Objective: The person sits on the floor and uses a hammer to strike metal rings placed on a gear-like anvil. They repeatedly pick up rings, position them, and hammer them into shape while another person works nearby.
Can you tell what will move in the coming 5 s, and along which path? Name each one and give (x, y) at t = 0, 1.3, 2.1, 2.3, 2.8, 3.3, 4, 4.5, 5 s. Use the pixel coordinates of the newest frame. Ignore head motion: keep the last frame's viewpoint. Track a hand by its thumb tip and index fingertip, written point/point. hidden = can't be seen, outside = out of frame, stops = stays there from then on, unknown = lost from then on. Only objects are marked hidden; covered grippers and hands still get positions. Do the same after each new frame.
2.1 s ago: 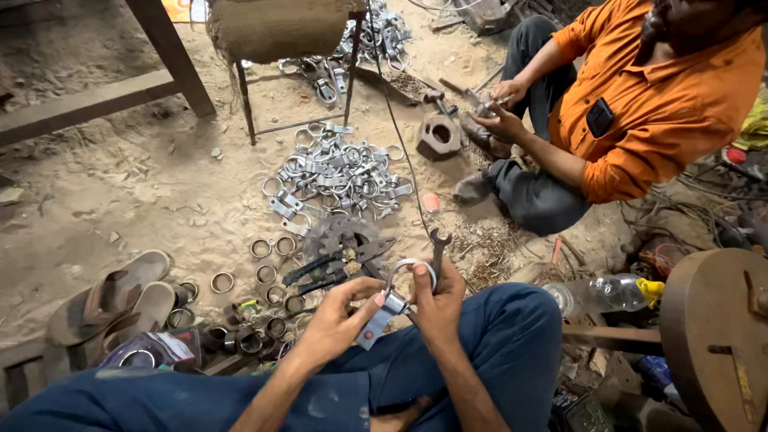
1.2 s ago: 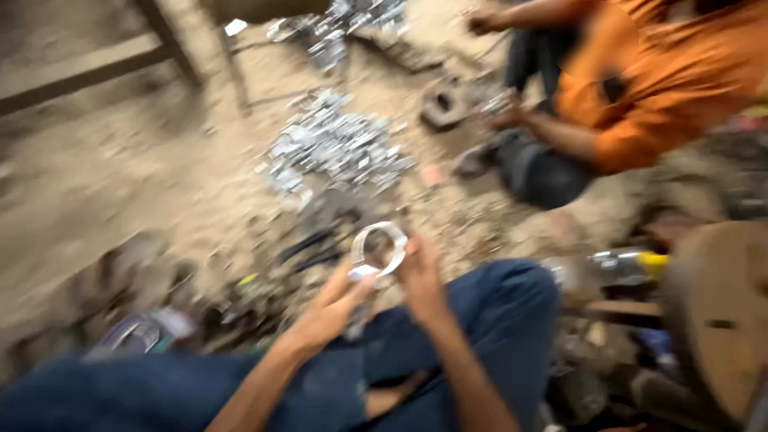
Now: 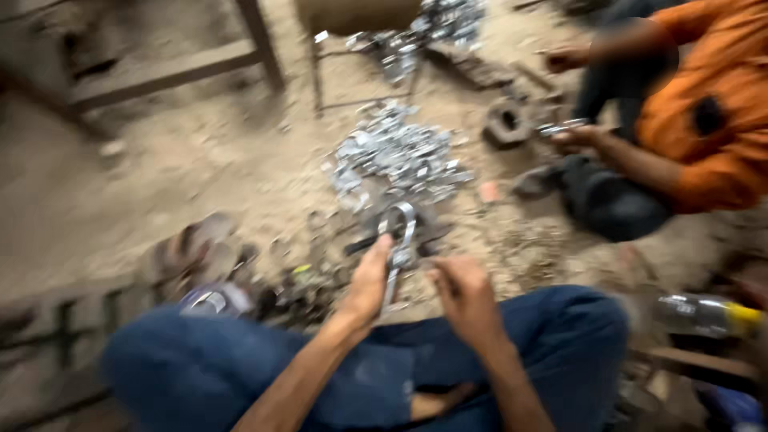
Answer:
silver ring clamp with flat bracket: (398, 252) (380, 251) (433, 249) (447, 275) (443, 284) (332, 183) (272, 229) (279, 225) (256, 220)
small open-ended steel wrench: (430, 264) (410, 280) (493, 265) (502, 269) (487, 272) (500, 289) (498, 265) (502, 262) hidden
left hand: (383, 243)/(399, 261) (357, 246)/(375, 247) (418, 263)/(419, 263) (438, 287)/(438, 276) (439, 314)/(444, 287) (334, 175)/(329, 163) (284, 242)/(265, 230) (288, 237)/(277, 223) (277, 221)/(269, 223)
right hand: (433, 274)/(434, 262) (403, 279)/(402, 295) (461, 263)/(469, 244) (473, 257)/(471, 248) (470, 258)/(473, 248) (517, 252)/(489, 233) (520, 244)/(515, 233) (487, 259)/(494, 250) (434, 286)/(425, 245)

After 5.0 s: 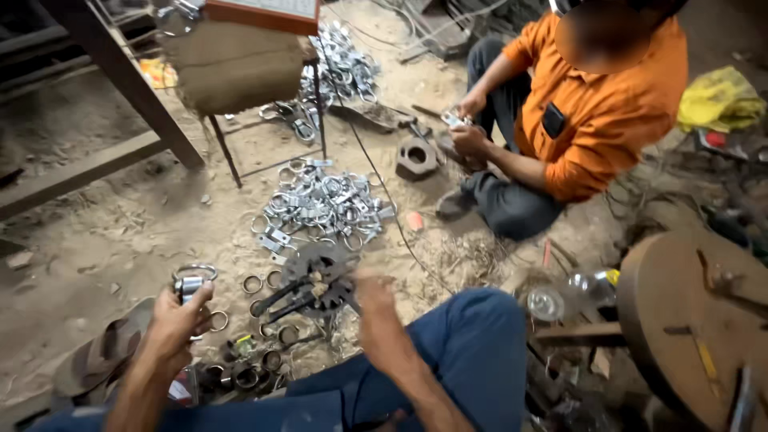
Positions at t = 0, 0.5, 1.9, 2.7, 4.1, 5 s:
small open-ended steel wrench: hidden hidden (344, 345) hidden (315, 321) (311, 382)
silver ring clamp with flat bracket: hidden hidden hidden hidden (165, 331) (271, 369)
left hand: (212, 283)/(206, 287) (206, 277)/(207, 285) (287, 233)/(290, 227) (307, 229)/(315, 216) (168, 312)/(171, 289) (271, 325)/(295, 330)
right hand: (373, 310)/(356, 274) (341, 319)/(315, 298) (359, 337)/(347, 332) (333, 365)/(326, 365) (327, 322)/(334, 294) (302, 395)/(285, 374)

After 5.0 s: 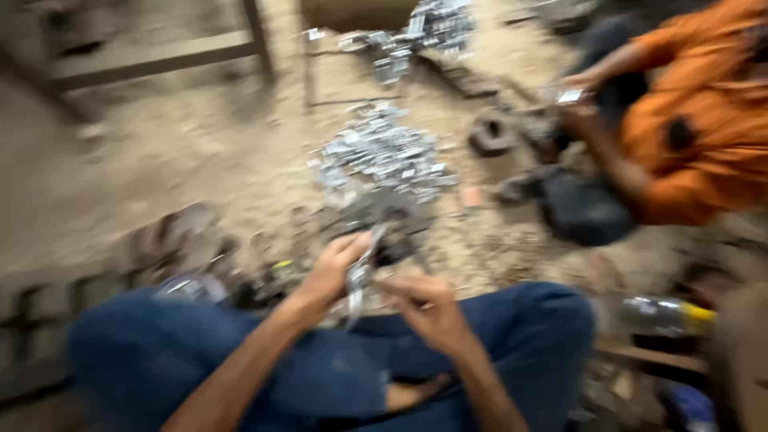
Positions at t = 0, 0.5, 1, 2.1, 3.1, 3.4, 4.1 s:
small open-ended steel wrench: (402, 292) (407, 327) (404, 314) (409, 320) (387, 295) (393, 304) (409, 310)
silver ring clamp with flat bracket: (359, 275) (364, 324) (379, 302) (394, 286) (369, 263) (377, 268) (368, 276)
left hand: (369, 236)/(382, 248) (374, 291)/(378, 298) (387, 271)/(376, 286) (391, 272)/(386, 267) (351, 225)/(365, 239) (356, 241)/(357, 229) (348, 232)/(361, 232)
right hand: (391, 300)/(381, 279) (401, 331)/(382, 321) (410, 323)/(392, 312) (415, 330)/(406, 305) (398, 326)/(384, 284) (404, 329)/(387, 297) (410, 327)/(397, 290)

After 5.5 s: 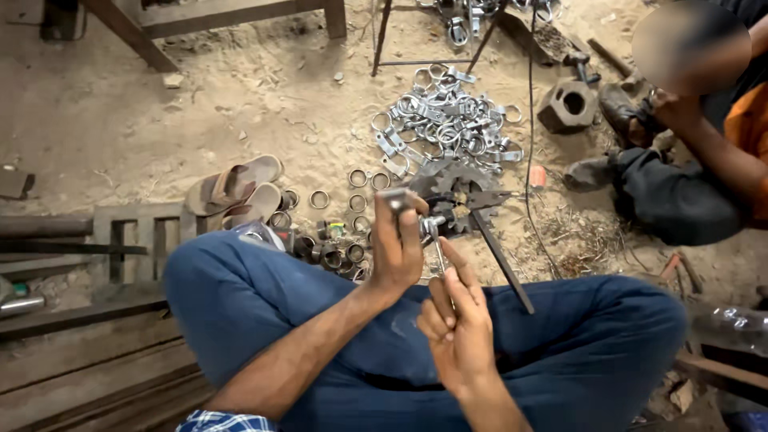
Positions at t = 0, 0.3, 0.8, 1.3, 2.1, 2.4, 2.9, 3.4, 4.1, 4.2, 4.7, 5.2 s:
small open-ended steel wrench: (443, 264) (443, 275) (466, 276) (487, 277) (447, 277) (455, 282) (469, 290) (495, 340) (438, 290) (435, 289) (437, 361) (487, 274)
silver ring clamp with flat bracket: (418, 222) (401, 223) (440, 299) (415, 216) (426, 241) (434, 264) (414, 275) (465, 253) (428, 242) (429, 242) (456, 274) (448, 253)
left hand: (408, 213)/(413, 210) (390, 200)/(407, 199) (462, 272)/(463, 279) (396, 192)/(412, 197) (413, 195)/(427, 219) (436, 236)/(446, 243) (432, 236)/(434, 251) (475, 233)/(469, 226) (407, 219)/(434, 231) (405, 219)/(432, 229) (472, 240)/(473, 241) (451, 235)/(445, 241)
right hand: (454, 274)/(441, 243) (438, 288)/(440, 252) (469, 360)/(432, 335) (491, 279)/(477, 287) (449, 296)/(437, 302) (478, 312)/(473, 298) (495, 302)/(461, 268) (502, 343)/(498, 354) (448, 298)/(435, 320) (443, 299)/(427, 319) (456, 376)/(454, 379) (456, 269)/(460, 267)

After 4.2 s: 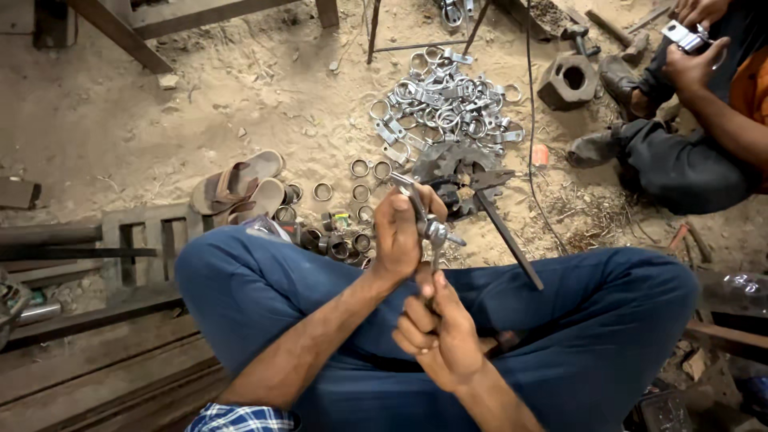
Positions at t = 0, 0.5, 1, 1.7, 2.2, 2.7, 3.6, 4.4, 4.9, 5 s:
small open-ended steel wrench: (434, 266) (440, 337) (487, 250) (479, 258) (482, 249) (495, 272) (460, 244) (515, 268) stops
silver ring clamp with flat bracket: (426, 220) (454, 250) (446, 231) (443, 228) (450, 205) (449, 214) (430, 217) (448, 234) stops
left hand: (400, 197)/(428, 206) (469, 214)/(471, 217) (449, 211)/(443, 218) (449, 205)/(444, 208) (454, 203)/(445, 193) (456, 219)/(458, 200) (419, 178)/(434, 199) (452, 206)/(455, 226) stops
right hand: (443, 275)/(428, 296) (459, 350)/(458, 353) (455, 246)/(459, 244) (458, 247)/(467, 239) (478, 253)/(474, 224) (487, 253)/(486, 232) (479, 260)/(462, 234) (462, 254)/(466, 240) stops

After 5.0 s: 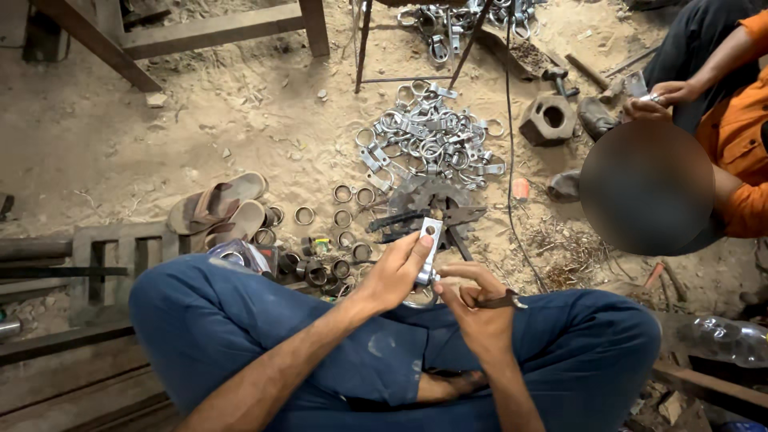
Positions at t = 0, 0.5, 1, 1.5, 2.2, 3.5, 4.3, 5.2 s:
small open-ended steel wrench: (497, 301) (492, 302) (504, 328) (489, 351) (488, 311) (470, 346) (472, 320) (474, 300)
silver ring clamp with flat bracket: (425, 265) (425, 264) (431, 270) (432, 283) (420, 281) (420, 281) (419, 267) (419, 267)
left hand: (430, 237)/(429, 257) (429, 236)/(427, 256) (429, 237)/(435, 258) (439, 248)/(437, 274) (423, 246)/(426, 270) (422, 244)/(428, 268) (437, 253)/(430, 261) (436, 253)/(427, 258)
right hand: (437, 284)/(443, 271) (437, 290)/(442, 272) (453, 289)/(449, 280) (458, 295)/(447, 287) (433, 294)/(438, 281) (439, 299)/(432, 283) (430, 295)/(431, 283) (432, 292)/(435, 287)

